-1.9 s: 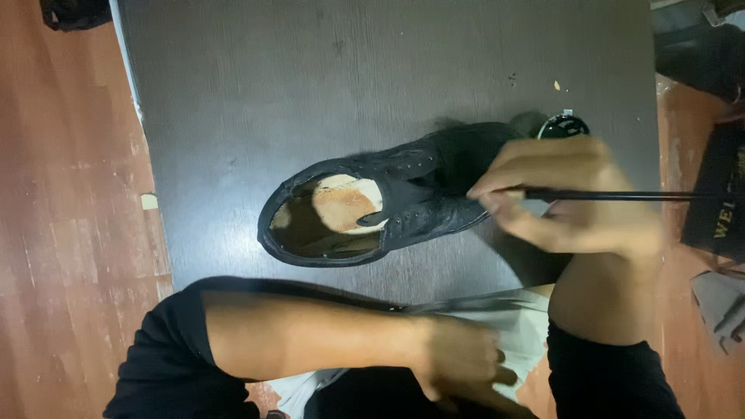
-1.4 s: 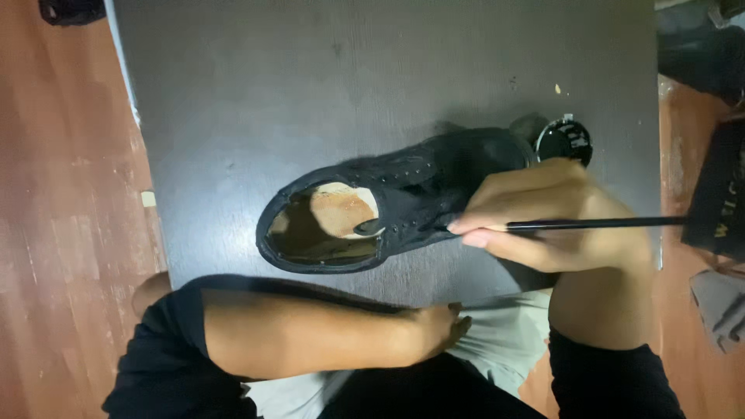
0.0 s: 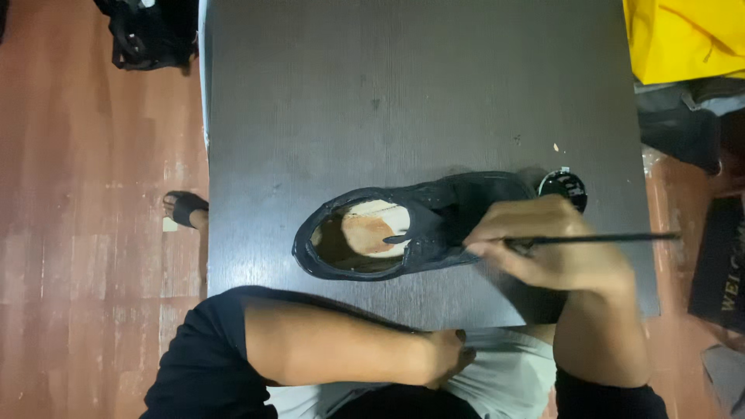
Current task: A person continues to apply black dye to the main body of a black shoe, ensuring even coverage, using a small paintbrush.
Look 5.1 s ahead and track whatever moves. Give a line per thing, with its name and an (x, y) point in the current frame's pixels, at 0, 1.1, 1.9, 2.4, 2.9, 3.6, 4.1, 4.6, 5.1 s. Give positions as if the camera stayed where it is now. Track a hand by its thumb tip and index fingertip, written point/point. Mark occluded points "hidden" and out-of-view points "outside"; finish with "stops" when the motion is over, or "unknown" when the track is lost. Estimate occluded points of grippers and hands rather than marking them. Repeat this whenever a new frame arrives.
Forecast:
thin black paintbrush: (559, 240) (560, 274) (549, 274) (557, 283) (550, 280) (551, 276) (567, 268) (559, 271) (555, 264)
right hand: (475, 253)/(471, 254) (468, 277)/(458, 269) (463, 272)/(455, 264) (468, 270)/(460, 270) (466, 273)/(452, 267) (467, 276)/(455, 265) (474, 265)/(463, 260) (473, 271)/(460, 256) (466, 264)/(460, 259)

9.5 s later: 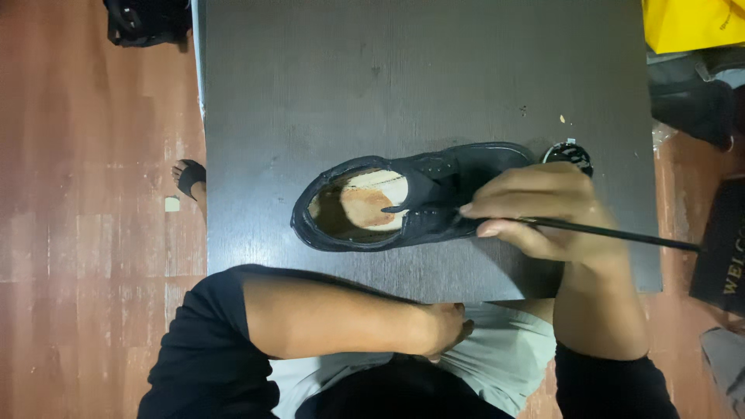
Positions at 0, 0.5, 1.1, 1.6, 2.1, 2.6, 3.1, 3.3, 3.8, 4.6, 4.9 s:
thin black paintbrush: (568, 226) (565, 210) (565, 228) (558, 216) (574, 216) (567, 226) (562, 212) (568, 230) (554, 210) (561, 215) (563, 208)
right hand: (478, 230)/(470, 215) (474, 221)/(471, 218) (479, 229)/(467, 221) (474, 220)/(467, 217) (481, 223)/(476, 221) (476, 227)/(465, 216) (476, 220)/(475, 223) (477, 227)/(467, 219) (472, 221)/(472, 225) (473, 225)/(472, 224) (474, 214)/(477, 220)

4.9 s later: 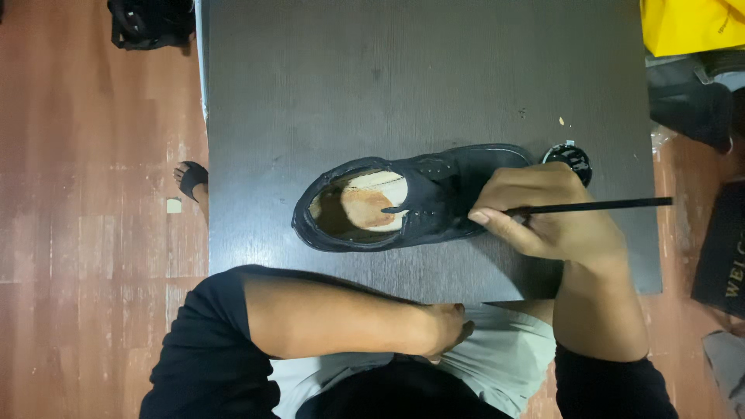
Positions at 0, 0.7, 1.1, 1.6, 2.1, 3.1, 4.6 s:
thin black paintbrush: (563, 208) (567, 213) (557, 209) (570, 222) (565, 211) stops

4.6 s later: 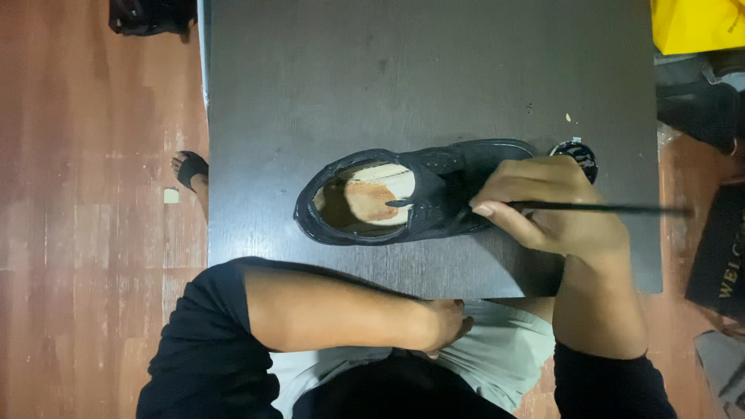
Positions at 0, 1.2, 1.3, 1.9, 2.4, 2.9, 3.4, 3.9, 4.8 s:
thin black paintbrush: (573, 207) (556, 199) (580, 211) (563, 193) (586, 211) (580, 213) (573, 196) (586, 207) (561, 193)

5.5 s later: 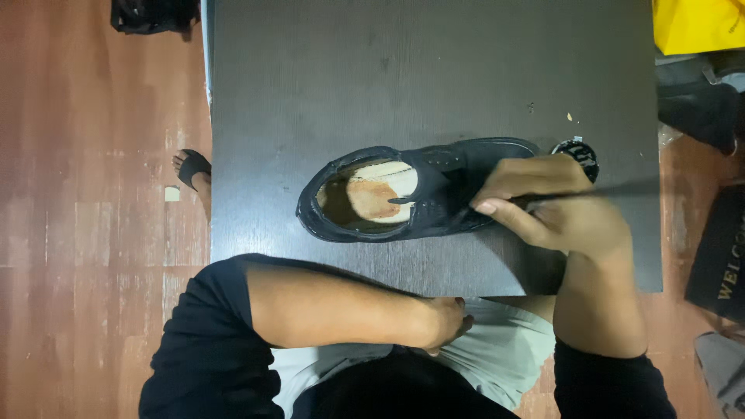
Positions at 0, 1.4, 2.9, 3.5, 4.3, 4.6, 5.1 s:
thin black paintbrush: (565, 196) (589, 196) (570, 150) (568, 150) (569, 145) (555, 155) (569, 148)
right hand: (479, 207)/(477, 210) (488, 201)/(484, 203) (492, 168)/(493, 185) (495, 176)/(494, 197) (505, 161)/(497, 170) (490, 194)/(497, 213) (499, 181)/(502, 200)

